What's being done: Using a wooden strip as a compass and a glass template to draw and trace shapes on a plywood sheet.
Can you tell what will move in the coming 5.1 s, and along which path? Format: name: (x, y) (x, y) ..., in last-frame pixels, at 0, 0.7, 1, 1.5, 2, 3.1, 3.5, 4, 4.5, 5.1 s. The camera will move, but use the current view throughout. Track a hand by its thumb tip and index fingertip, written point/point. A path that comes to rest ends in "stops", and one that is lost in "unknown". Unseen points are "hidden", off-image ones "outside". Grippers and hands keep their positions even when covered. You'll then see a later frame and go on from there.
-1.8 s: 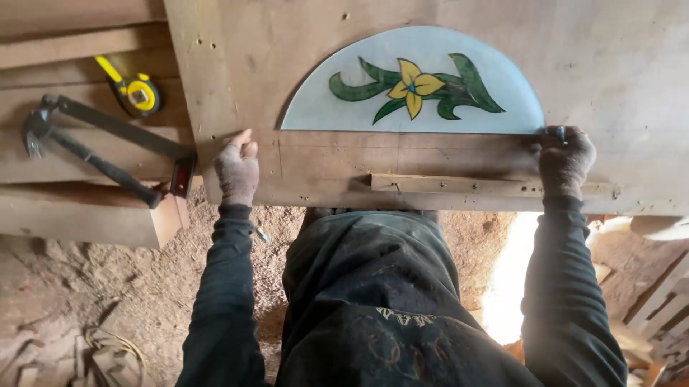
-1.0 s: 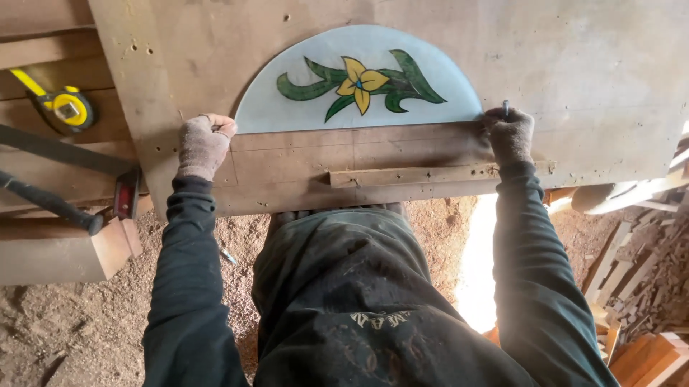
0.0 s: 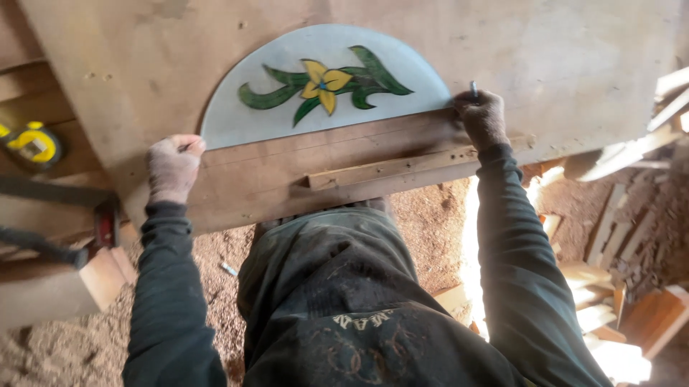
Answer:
semicircular glass template with yellow flower: (324, 86) (313, 90) (321, 91) (320, 89) (320, 88) (304, 89) (317, 87) stops
light blue pen: (474, 92) (495, 94) (485, 94) (473, 91) (470, 87) (529, 91) (462, 91) (450, 95) (456, 91) (461, 91)
left hand: (201, 141)/(198, 138) (198, 161)/(196, 155) (184, 162)/(180, 156) (191, 145)/(198, 141) (202, 143)/(203, 143) (199, 155)/(187, 146) (197, 156)/(185, 147) stops
right hand: (456, 104)/(452, 98) (476, 106)/(470, 103) (459, 108)/(456, 105) (451, 108)/(452, 106) (455, 104)/(450, 102) (501, 106)/(498, 104) (462, 104)/(450, 107) (448, 93)/(450, 105) (451, 98)/(452, 106) (451, 99)/(442, 100)

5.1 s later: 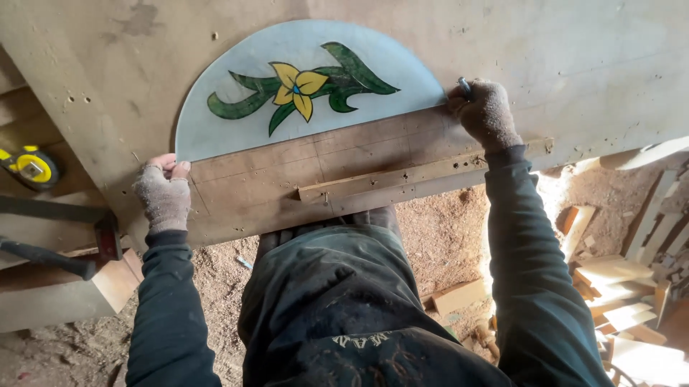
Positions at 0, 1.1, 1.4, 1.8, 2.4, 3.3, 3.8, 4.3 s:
semicircular glass template with yellow flower: (303, 88) (296, 61) (296, 49) (288, 47) (281, 42) stops
thin wooden strip: outside outside outside outside outside outside (43, 99) outside
light blue pen: (466, 89) (467, 65) (468, 53) (465, 50) (479, 45) (391, 233) (350, 272) (398, 200)
left hand: (185, 162)/(172, 157) (177, 136)/(168, 131) (170, 125)/(164, 118) (167, 135)/(151, 121) (228, 298)/(229, 290) (38, 170)/(36, 172) (18, 148)/(8, 132) outside
right hand: (455, 99)/(445, 101) (460, 80)/(455, 78) (462, 70)/(455, 69) (459, 66)/(449, 65) (465, 55)/(465, 72) (383, 224)/(382, 203) (346, 252)/(345, 242) (394, 195)/(381, 180)

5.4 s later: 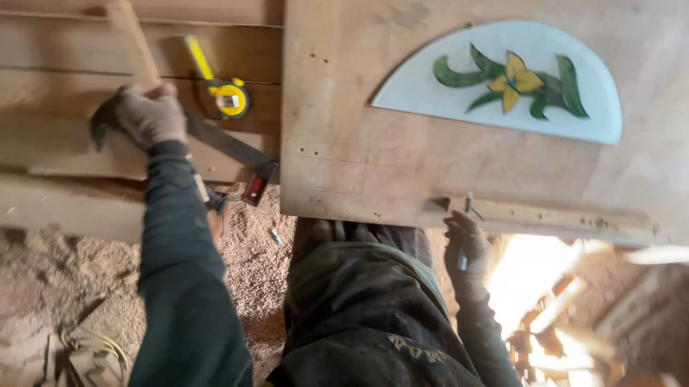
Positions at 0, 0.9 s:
thin wooden strip: (162, 102) (398, 154)
light blue pen: (465, 236) (422, 173)
left hand: (163, 82)/(141, 82) (405, 162)/(413, 148)
right hand: (454, 225)/(454, 207) (419, 156)/(438, 162)

